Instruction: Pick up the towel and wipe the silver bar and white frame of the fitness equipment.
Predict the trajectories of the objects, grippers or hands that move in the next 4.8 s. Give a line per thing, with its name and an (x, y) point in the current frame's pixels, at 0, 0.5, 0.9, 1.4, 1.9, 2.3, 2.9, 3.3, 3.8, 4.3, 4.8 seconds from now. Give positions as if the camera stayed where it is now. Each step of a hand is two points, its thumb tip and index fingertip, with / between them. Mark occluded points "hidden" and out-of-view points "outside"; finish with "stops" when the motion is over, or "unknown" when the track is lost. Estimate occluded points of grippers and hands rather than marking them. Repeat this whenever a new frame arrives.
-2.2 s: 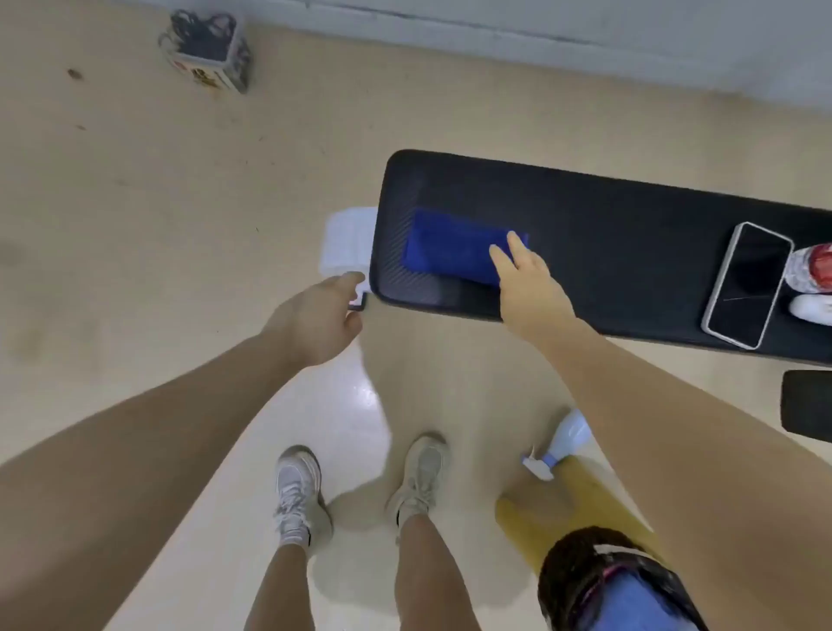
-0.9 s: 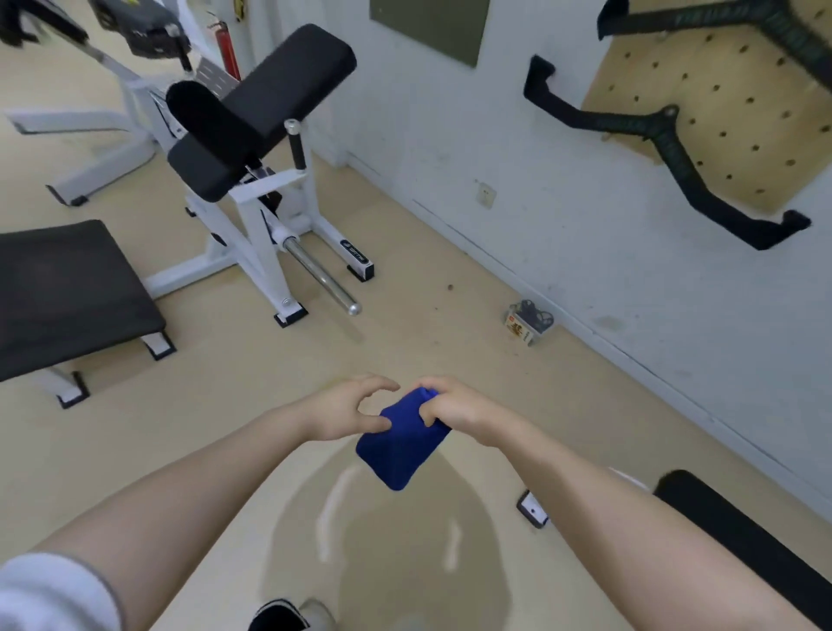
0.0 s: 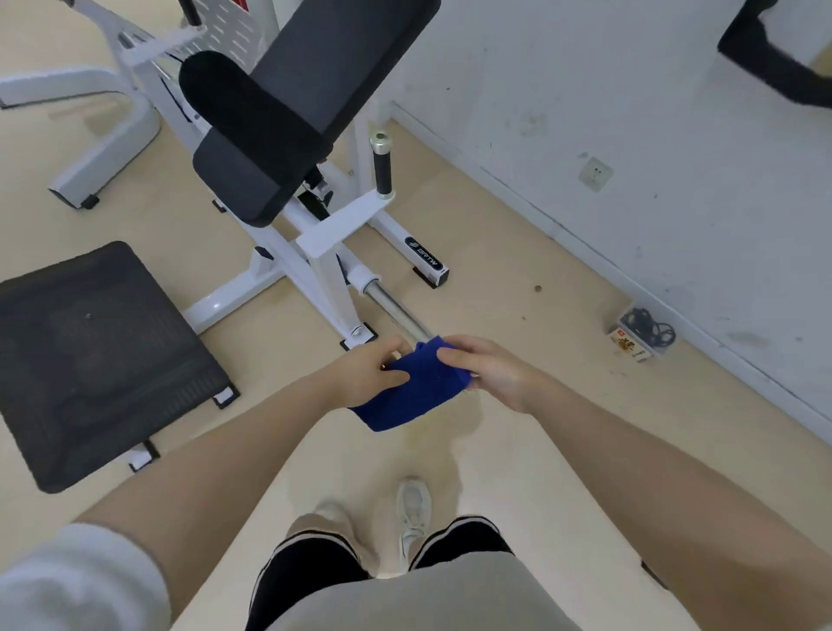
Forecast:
blue towel: (412, 386) (423, 327) (480, 331) (437, 356) (448, 370) (411, 329) (398, 318) (407, 327) (371, 299) (406, 330) (421, 345)
left hand: (402, 372)/(410, 369) (396, 298)/(398, 303) (416, 314)/(422, 313) (408, 333)/(422, 321) (407, 330)/(424, 314) (386, 331)/(403, 314) (382, 299)/(399, 292) (353, 293)/(369, 269) (349, 293)/(368, 270) (365, 307)/(369, 278) (405, 306)/(385, 305)
right hand: (436, 355)/(427, 352) (422, 343)/(421, 341) (463, 354)/(470, 350) (420, 371)/(448, 354) (441, 392)/(465, 370) (401, 342)/(422, 324) (387, 331)/(409, 312) (398, 351)/(422, 328) (363, 295)/(387, 271) (398, 332)/(416, 318) (414, 347)/(423, 335)

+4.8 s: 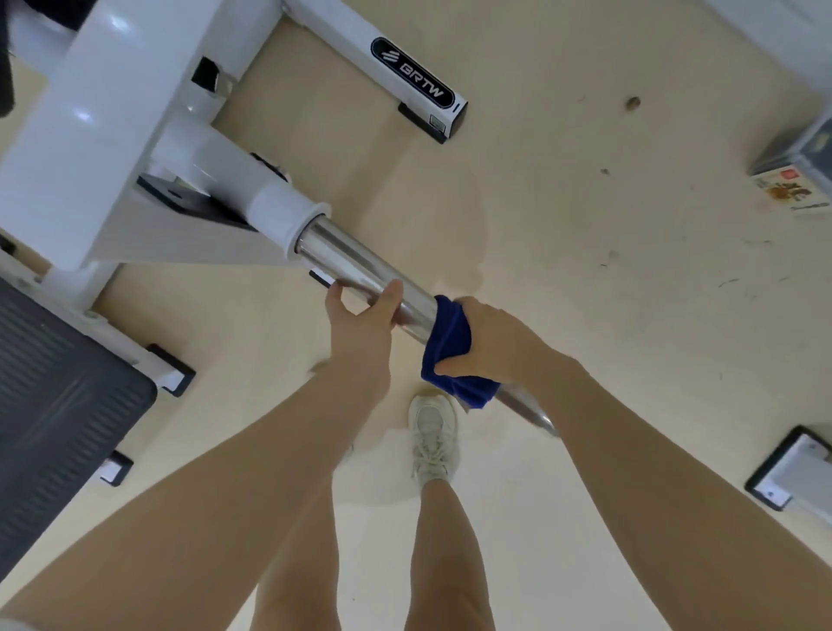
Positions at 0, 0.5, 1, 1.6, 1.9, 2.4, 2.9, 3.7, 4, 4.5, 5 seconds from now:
blue towel: (449, 349) (446, 345) (441, 328) (429, 286) (344, 238) (337, 253) (279, 186) (126, 70) (118, 48) (105, 67) (73, 157)
left hand: (398, 284)/(352, 276) (405, 299)/(356, 279) (405, 300)/(374, 283) (313, 277)/(322, 270) (245, 254)/(260, 246) (247, 247)/(267, 221) (116, 271)/(196, 271) (2, 12)/(71, 53) outside/(104, 85) outside/(83, 107) outside/(10, 136)
right hand: (435, 366)/(447, 319) (434, 362)/(449, 293) (436, 355)/(450, 286) (419, 325)/(422, 274) (355, 281)/(361, 221) (330, 258)/(355, 222) (261, 196)/(272, 167) (113, 129)/(147, 70) (78, 122)/(132, 66) (72, 139)/(128, 85) (73, 221)/(122, 167)

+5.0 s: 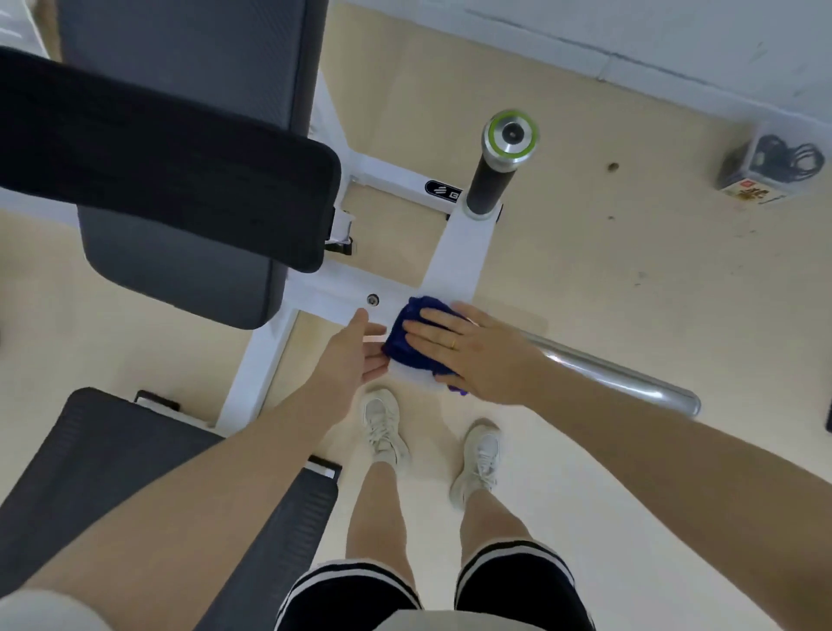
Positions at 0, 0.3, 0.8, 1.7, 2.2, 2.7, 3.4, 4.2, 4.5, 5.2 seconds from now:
blue towel: (416, 332) (423, 314) (432, 381) (435, 375) (483, 321) (479, 319) (518, 380) (492, 361) (587, 397) (645, 385)
left hand: (367, 309)/(395, 331) (349, 335)/(387, 341) (386, 365)/(405, 352) (401, 361)/(417, 340) (435, 386)/(421, 351) (432, 376)/(422, 355) (416, 400)/(402, 371) (470, 340)/(487, 317) (442, 358)/(468, 337) (442, 353)/(467, 330)
right hand: (439, 364)/(427, 329) (431, 354)/(425, 316) (432, 374)/(448, 335) (442, 353)/(463, 314) (476, 343)/(482, 318) (458, 348)/(452, 327) (510, 387)/(507, 382) (484, 349)/(490, 345) (585, 399)/(607, 393) (608, 389)/(625, 367)

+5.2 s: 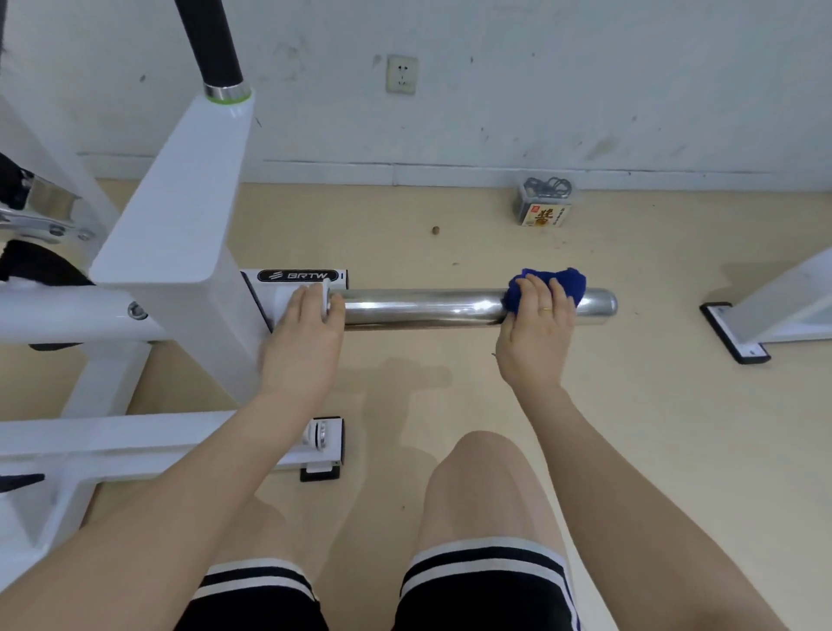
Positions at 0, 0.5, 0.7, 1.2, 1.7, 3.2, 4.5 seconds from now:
blue towel: (546, 288) (444, 296) (339, 306) (257, 343) (266, 280) (96, 210) (152, 300)
left hand: (289, 369)/(312, 323) (318, 335)/(333, 294) (304, 388)/(324, 361) (184, 324)/(189, 283) (181, 327)/(186, 285) (192, 352)/(197, 320) (109, 392)/(126, 339)
right hand: (514, 313)/(517, 289) (438, 319)/(439, 300) (350, 301)/(340, 275) (265, 323)/(243, 262) (280, 285)/(257, 251) (106, 305)/(141, 301) (200, 327)/(168, 314)

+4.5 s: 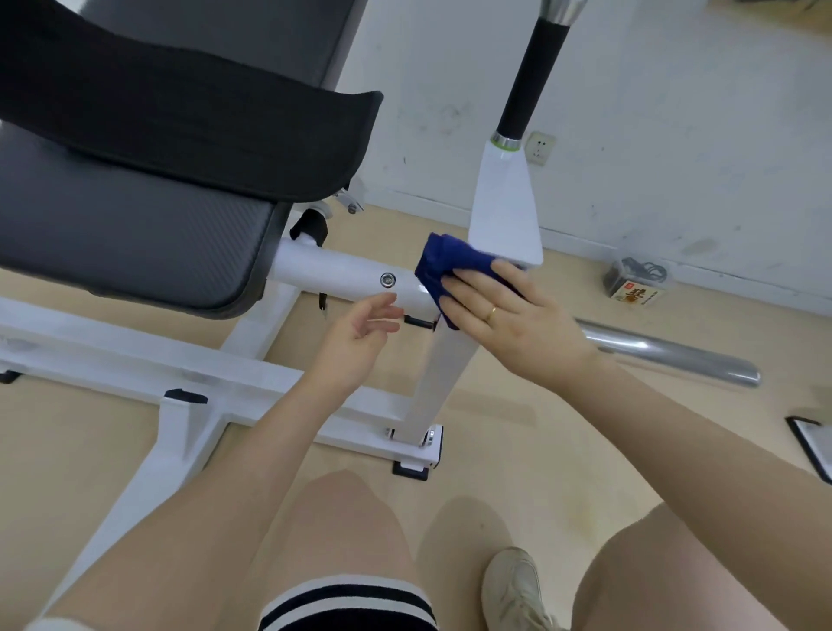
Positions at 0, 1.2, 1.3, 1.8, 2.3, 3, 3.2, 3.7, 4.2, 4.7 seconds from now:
blue towel: (455, 271) (473, 343) (469, 341) (468, 336) (477, 340) (429, 405) (434, 414) (421, 420) (441, 389) (454, 380)
left hand: (375, 332)/(396, 296) (448, 319)/(455, 293) (447, 322)/(454, 295) (447, 322)/(454, 298) (451, 331)/(466, 295) (410, 380)/(424, 356) (400, 398)/(423, 368) (413, 397)/(421, 365) (415, 388)/(429, 372) (414, 379)/(425, 363)
right hand: (487, 298)/(456, 284) (463, 356)/(475, 315) (458, 343)/(486, 300) (453, 338)/(485, 298) (466, 342)/(494, 302) (422, 397)/(449, 373) (438, 393)/(449, 368) (427, 418)/(430, 395) (431, 395)/(460, 364) (460, 375)/(455, 364)

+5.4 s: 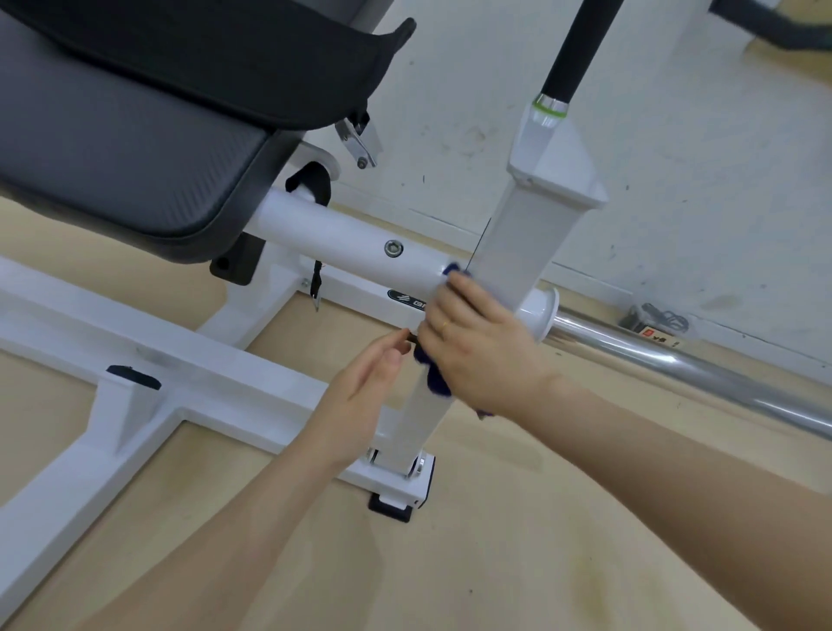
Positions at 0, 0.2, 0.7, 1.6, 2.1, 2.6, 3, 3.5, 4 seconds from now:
blue towel: (435, 351) (468, 264) (417, 387) (402, 415) (429, 358) (471, 307) (470, 312) (491, 310) (470, 350)
left hand: (394, 349)/(414, 326) (384, 329)/(411, 324) (322, 398)/(351, 390) (327, 446)/(335, 426) (329, 455)/(335, 420) (398, 403)/(398, 354) (420, 322)/(440, 297) (420, 317)/(465, 313) (432, 331)/(462, 316)
right hand: (453, 330)/(450, 317) (483, 264)/(484, 271) (435, 363)/(449, 361) (425, 408)/(427, 387) (439, 357)/(445, 345) (483, 315)/(458, 283) (464, 324)/(452, 275) (464, 337)/(499, 266) (444, 352)/(495, 295)

